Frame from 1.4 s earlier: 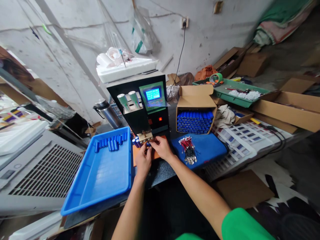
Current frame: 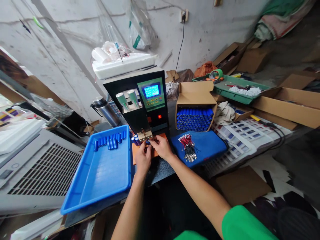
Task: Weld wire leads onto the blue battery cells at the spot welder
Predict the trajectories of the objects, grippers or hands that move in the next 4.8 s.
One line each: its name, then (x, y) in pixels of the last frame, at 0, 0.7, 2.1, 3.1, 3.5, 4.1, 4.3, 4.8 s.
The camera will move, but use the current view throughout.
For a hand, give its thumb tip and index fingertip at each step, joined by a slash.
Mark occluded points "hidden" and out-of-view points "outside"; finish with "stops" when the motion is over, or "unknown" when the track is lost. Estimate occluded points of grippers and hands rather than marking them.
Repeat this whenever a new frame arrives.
blue battery cell: (147, 143) (156, 142) hidden hidden hidden hidden hidden hidden
blue battery cell: (137, 142) (137, 142) (137, 142) (137, 142) (137, 142) (137, 142) (135, 142) (144, 148)
red and black wire lead: hidden hidden (188, 132) (188, 126) (163, 149) (157, 147) stops
left hand: (150, 145)/(149, 141) (153, 147)/(150, 141) (155, 147)/(153, 144) (159, 150)/(157, 146) (163, 155)/(163, 152) (137, 148)/(134, 145) (137, 143)/(132, 137) (147, 148)/(147, 145)
right hand: (150, 140)/(150, 142) (155, 142)/(154, 145) (190, 131)/(190, 135) (188, 124)/(187, 128) (164, 144)/(165, 148) (156, 148)/(156, 150) (155, 149)/(156, 151) (155, 146)/(156, 148)

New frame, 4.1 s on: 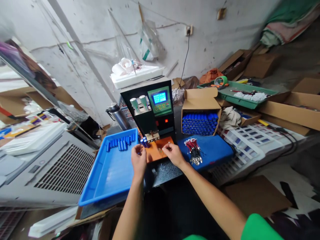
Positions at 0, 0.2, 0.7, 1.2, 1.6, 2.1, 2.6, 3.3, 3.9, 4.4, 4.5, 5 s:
blue battery cell: (146, 143) (144, 142) (151, 148) (155, 145) (155, 144) (155, 144) (156, 145) (156, 144) (158, 144) stops
red and black wire lead: (164, 147) (163, 148) (164, 146) (159, 141) (159, 141) (158, 141) (158, 142) (160, 143) (163, 142) (161, 146) stops
left hand: (146, 148)/(143, 145) (145, 144)/(141, 138) (155, 148)/(154, 146) (159, 146)/(158, 143) (158, 145)/(158, 143) (158, 145)/(158, 143) (158, 146)/(158, 144) (159, 146)/(159, 143) (154, 150)/(154, 147) (159, 151)/(159, 151) (160, 150)/(160, 150) (160, 149)/(159, 149)
right hand: (163, 149)/(163, 151) (162, 149)/(163, 151) (162, 147)/(163, 149) (159, 139)/(159, 141) (157, 139)/(158, 142) (157, 140)/(157, 142) (157, 140)/(157, 142) (161, 142)/(163, 147) (162, 141)/(164, 146) (160, 145)/(162, 148) stops

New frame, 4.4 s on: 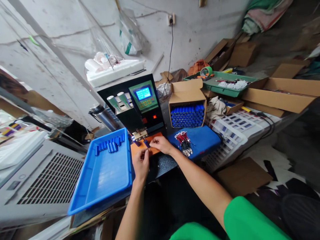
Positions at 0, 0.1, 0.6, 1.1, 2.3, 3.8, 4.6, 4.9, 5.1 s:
blue battery cell: (146, 143) (146, 143) (147, 142) (149, 148) (145, 143) (144, 144) (147, 143) (149, 144) (155, 143)
red and black wire lead: (150, 145) (150, 145) (151, 145) (154, 139) (148, 139) (147, 140) (148, 146) (147, 147) (152, 144)
left hand: (148, 150)/(149, 150) (149, 149)/(150, 149) (149, 148)/(149, 148) (153, 149)/(151, 141) (148, 144)/(147, 141) (148, 145)/(146, 141) (150, 145)/(148, 143) stops
right hand: (149, 144)/(151, 146) (149, 145)/(151, 146) (150, 143)/(151, 145) (153, 138)/(155, 141) (147, 137)/(149, 140) (146, 139)/(146, 141) (148, 145)/(148, 144) (147, 146)/(149, 146) (151, 143)/(151, 146)

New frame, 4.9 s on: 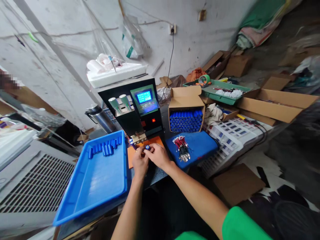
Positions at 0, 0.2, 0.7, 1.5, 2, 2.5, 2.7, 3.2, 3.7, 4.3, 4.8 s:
blue battery cell: (147, 147) (154, 146) (197, 111) (194, 109) hidden hidden hidden hidden hidden hidden hidden
red and black wire lead: hidden hidden hidden hidden (183, 133) (185, 133) (190, 126) (179, 132) (163, 153) (153, 157) (157, 154)
left hand: (149, 150)/(147, 147) (150, 150)/(148, 146) (149, 148)/(146, 147) (150, 149)/(148, 146) (151, 149)/(148, 146) (151, 149)/(149, 147) (151, 149)/(149, 147) (150, 149)/(150, 145) (161, 156)/(161, 157) (150, 156)/(149, 158) (135, 145)/(133, 148)
right hand: (146, 150)/(147, 149) (150, 147)/(150, 150) (194, 118)/(192, 111) (193, 113)/(192, 106) (184, 133)/(183, 134) (187, 131)/(185, 133) (190, 123)/(189, 125) (179, 127)/(180, 129) (164, 144)/(166, 144) (153, 155)/(154, 157) (156, 154)/(158, 156)

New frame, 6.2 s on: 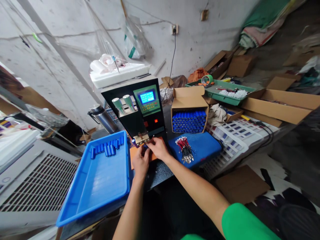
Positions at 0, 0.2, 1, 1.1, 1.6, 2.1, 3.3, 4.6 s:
red and black wire lead: (149, 143) (149, 143) (149, 144) (150, 144) (151, 147) (152, 146) (151, 151) (153, 144)
right hand: (147, 142)/(147, 145) (147, 143)/(147, 145) (147, 144)/(148, 144) (148, 145)/(149, 146) (149, 148)/(154, 152) (150, 147)/(154, 150) (150, 148)/(152, 150) (151, 141)/(154, 144)

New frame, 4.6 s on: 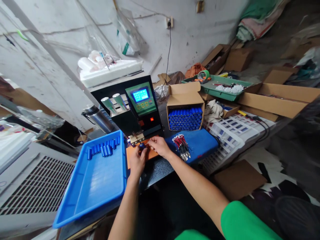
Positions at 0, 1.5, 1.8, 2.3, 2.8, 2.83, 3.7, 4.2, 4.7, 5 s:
blue battery cell: (142, 147) (141, 147) (142, 147) (151, 147) (182, 119) (184, 117) (189, 112) hidden hidden hidden
right hand: (146, 141)/(149, 144) (142, 143)/(143, 144) (143, 143)/(143, 144) (143, 147)/(145, 151) (180, 122)/(178, 115) (183, 120)/(181, 113) (186, 117)/(186, 110) (183, 133)/(181, 133) (184, 134)/(182, 135) (186, 131)/(184, 133)

